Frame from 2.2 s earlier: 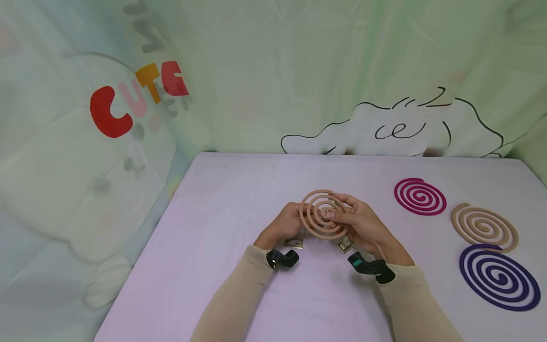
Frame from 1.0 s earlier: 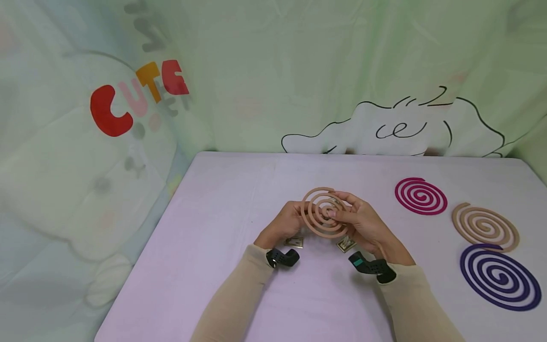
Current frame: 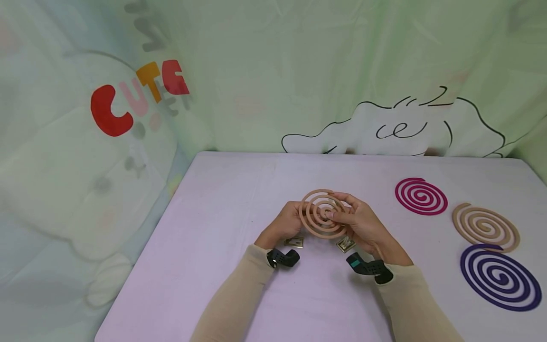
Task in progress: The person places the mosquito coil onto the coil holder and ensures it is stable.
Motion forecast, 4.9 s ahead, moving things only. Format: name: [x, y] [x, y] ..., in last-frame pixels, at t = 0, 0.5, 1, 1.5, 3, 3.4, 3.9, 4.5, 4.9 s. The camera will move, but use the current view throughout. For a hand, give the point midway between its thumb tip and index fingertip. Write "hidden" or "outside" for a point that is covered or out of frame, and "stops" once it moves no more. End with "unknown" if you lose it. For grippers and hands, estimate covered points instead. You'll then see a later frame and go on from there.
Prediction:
beige mosquito coil: [323, 214] [323, 212] [318, 205] [314, 199] [301, 199] stops
small metal coil holder: [323, 215] [322, 214] [317, 208] [313, 202] [300, 203] stops
left hand: [331, 216] [331, 213] [326, 208] [318, 205] [304, 191] stops
right hand: [340, 203] [340, 201] [336, 195] [331, 192] [318, 194] stops

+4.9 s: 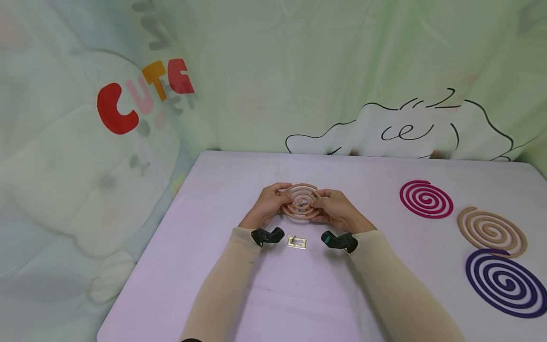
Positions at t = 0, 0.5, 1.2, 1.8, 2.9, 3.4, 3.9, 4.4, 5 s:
left hand: [306, 191] [306, 192] [306, 192] [304, 190] [289, 177] [284, 177] [281, 182] [296, 186] [332, 198]
right hand: [322, 199] [322, 198] [322, 198] [323, 197] [337, 197] [353, 197] [363, 199] [357, 202] [354, 207]

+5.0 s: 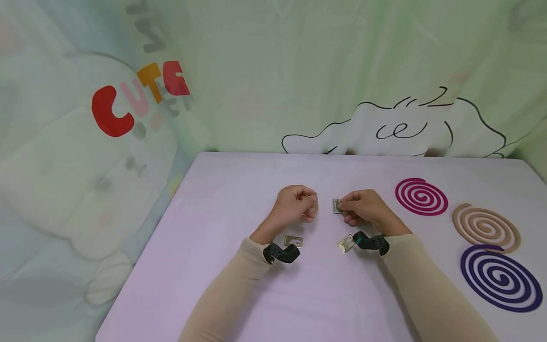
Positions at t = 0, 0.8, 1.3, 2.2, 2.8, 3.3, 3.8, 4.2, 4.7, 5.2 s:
small metal coil holder: [338, 206] [340, 207] [340, 209] [344, 215] stops
left hand: [328, 197] [347, 206] [351, 214] [354, 219] [353, 216] [357, 218] [357, 215] stops
right hand: [351, 205] [354, 206] [352, 210] [359, 207] [359, 210] stops

